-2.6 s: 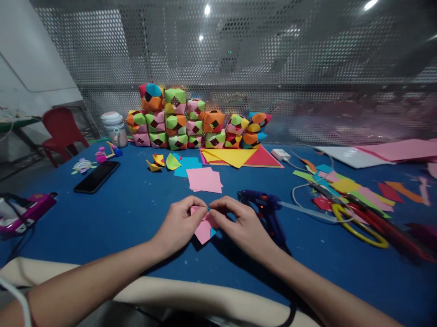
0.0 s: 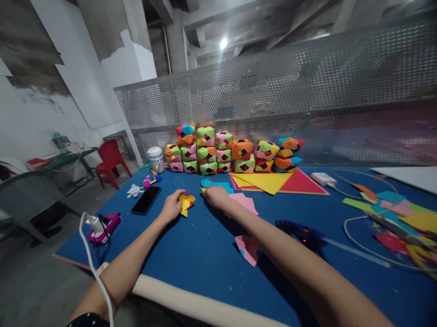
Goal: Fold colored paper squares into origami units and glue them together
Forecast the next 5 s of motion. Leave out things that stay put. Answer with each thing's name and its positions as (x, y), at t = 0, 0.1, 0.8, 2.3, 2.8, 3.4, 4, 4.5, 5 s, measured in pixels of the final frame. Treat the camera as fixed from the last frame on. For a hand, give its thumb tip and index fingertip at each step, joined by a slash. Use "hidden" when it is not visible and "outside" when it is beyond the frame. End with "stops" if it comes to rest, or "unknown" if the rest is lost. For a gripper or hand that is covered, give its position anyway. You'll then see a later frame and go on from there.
pink origami unit with blue patch: (247, 249) (247, 249) (247, 249) (247, 249) (247, 249) (247, 249) (247, 249) (247, 241) (204, 211)
yellow origami unit: (184, 207) (185, 207) (220, 220) (198, 207) (213, 242) (215, 248) (215, 248) (217, 247) (200, 232)
yellow origami unit with red patch: (189, 200) (190, 199) (222, 218) (227, 208) (214, 202) (194, 201) (199, 199) (197, 202) (197, 202)
light green origami unit: (203, 191) (210, 196) (216, 194) (216, 194) (216, 194) (216, 195) (200, 192) stops
left hand: (180, 202)/(188, 192) (180, 201)/(188, 190) (214, 227)/(221, 209) (197, 197)/(202, 200) (213, 224)/(217, 231) (210, 221)/(215, 224) (200, 209)/(202, 205) (218, 238)/(227, 230) (197, 226)/(210, 224)
right hand: (206, 199)/(207, 193) (208, 199)/(209, 193) (220, 223)/(213, 217) (233, 202)/(227, 199) (217, 194)/(211, 198) (222, 199)/(220, 196) (214, 190)/(211, 186) (249, 236)/(239, 228) (226, 207)/(226, 206)

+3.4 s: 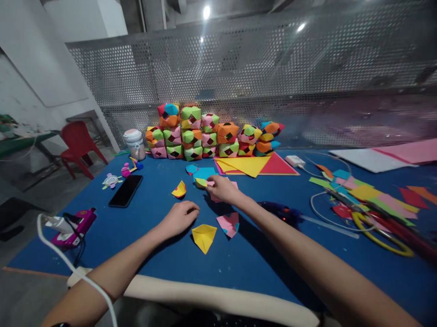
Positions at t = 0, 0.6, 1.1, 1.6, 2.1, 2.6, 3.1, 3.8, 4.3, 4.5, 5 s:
pink origami unit with blue patch: (229, 224) (229, 224) (234, 226) (192, 200) (193, 198) (192, 203) (192, 200) stops
yellow origami unit: (203, 237) (203, 237) (204, 236) (187, 222) (194, 223) (195, 208) stops
light green origami unit: (201, 183) (185, 180) stops
pink paper square: (231, 186) (231, 186) (231, 186) (223, 186) (225, 190) (226, 191) (231, 197) (228, 225) (235, 232) (235, 235) (234, 237)
left hand: (197, 210)/(202, 213) (186, 199)/(188, 194) (207, 228)/(215, 218) (184, 217)/(197, 214) (194, 217)/(205, 210) (193, 214)/(199, 207) (198, 196)/(200, 194) (219, 222)/(219, 212) (213, 224)/(220, 219) (213, 227)/(222, 223) (214, 232)/(218, 239)
right hand: (208, 186)/(206, 183) (200, 178)/(196, 174) (235, 221)/(226, 214) (212, 194)/(212, 193) (221, 205)/(222, 208) (224, 203)/(224, 206) (240, 197)/(239, 203) (235, 215)/(235, 201) (241, 227)/(235, 208) (246, 231)/(237, 224) (253, 253)/(244, 253)

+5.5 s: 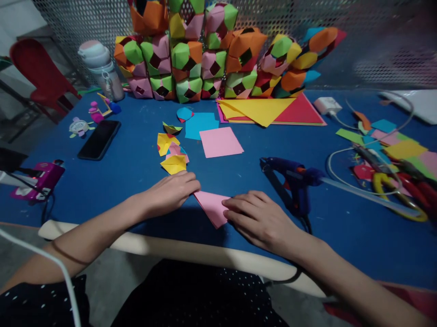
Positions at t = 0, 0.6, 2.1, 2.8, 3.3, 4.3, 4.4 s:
pink paper square: (215, 207) (215, 208) (213, 207) (224, 206) (224, 194) (219, 199) (219, 200)
left hand: (193, 191)/(196, 196) (194, 191)/(196, 196) (209, 211)/(205, 203) (217, 220)/(206, 201) (210, 190)/(208, 197) (197, 182)/(204, 183) (197, 182)/(203, 186)
right hand: (235, 219)/(224, 216) (234, 222)/(224, 216) (226, 214)/(219, 209) (272, 214)/(257, 206) (239, 205)/(239, 206) (240, 198)/(244, 205) (236, 200)/(242, 207)

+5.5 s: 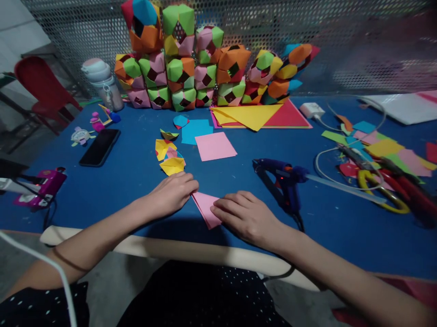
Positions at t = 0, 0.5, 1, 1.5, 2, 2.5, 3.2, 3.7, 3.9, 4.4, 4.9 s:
pink paper square: (208, 209) (207, 210) (206, 210) (206, 210) (206, 210) (215, 213) (216, 213) (221, 214) (215, 218) (217, 212) (216, 190)
left hand: (192, 190)/(193, 195) (192, 191)/(194, 195) (192, 190)/(194, 195) (192, 185)/(198, 187) (195, 193)/(195, 198) (205, 209)/(202, 213) (200, 210)/(202, 208) (207, 208)/(210, 204) (208, 214)/(213, 210) (203, 207)/(211, 199) (202, 192)/(203, 187)
right hand: (224, 216)/(212, 211) (223, 222)/(212, 213) (221, 222)/(210, 217) (223, 228)/(210, 219) (223, 228)/(210, 219) (239, 233)/(223, 224) (248, 223)/(231, 212) (242, 218)/(228, 207) (227, 213)/(215, 205) (236, 205)/(225, 198) (231, 191)/(231, 163)

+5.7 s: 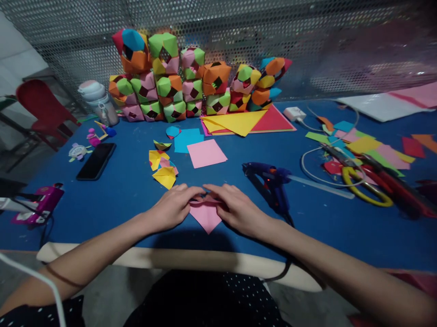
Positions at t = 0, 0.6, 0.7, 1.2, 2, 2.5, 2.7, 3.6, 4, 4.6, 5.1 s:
pink paper square: (207, 213) (208, 215) (209, 215) (205, 191) (203, 183) (205, 187) (204, 187) (202, 183) (202, 186) (208, 197) (208, 203)
left hand: (187, 203)/(205, 194) (192, 204)/(201, 199) (193, 205)/(202, 197) (199, 190)/(202, 179) (200, 179)/(204, 169) (201, 185)/(204, 172) (201, 185)/(205, 172) (197, 181)/(195, 171) (198, 181)/(199, 170) (200, 185)/(206, 186) (207, 187)/(205, 198)
right hand: (221, 205)/(203, 188) (230, 205)/(216, 194) (229, 203)/(218, 190) (218, 186)/(217, 167) (215, 167)/(215, 154) (216, 169)/(217, 157) (215, 169)/(216, 157) (217, 178)/(213, 160) (216, 174)/(216, 161) (215, 178)/(217, 174) (210, 184)/(209, 189)

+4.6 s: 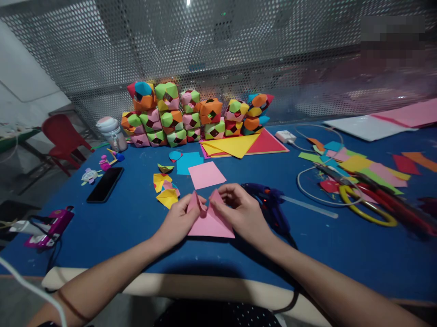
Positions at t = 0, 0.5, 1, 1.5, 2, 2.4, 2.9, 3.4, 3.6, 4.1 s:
pink paper square: (209, 218) (209, 224) (203, 221) (205, 225) (202, 224) (202, 223) (203, 220) (202, 219) (201, 220) (201, 216)
left hand: (202, 206)/(207, 207) (208, 208)/(207, 219) (203, 206)/(203, 214) (203, 212)/(205, 218) (198, 218)/(208, 216) (196, 218)/(209, 213) (202, 213)/(209, 210) (200, 209)/(208, 209) (203, 210)/(210, 209) (201, 206)/(204, 207)
right hand: (214, 200)/(216, 196) (210, 206)/(209, 211) (211, 209)/(208, 210) (213, 210)/(206, 210) (214, 218)/(202, 216) (210, 214)/(204, 210) (209, 210)/(212, 215) (206, 210)/(210, 215) (207, 210)/(209, 215) (209, 207)/(207, 211)

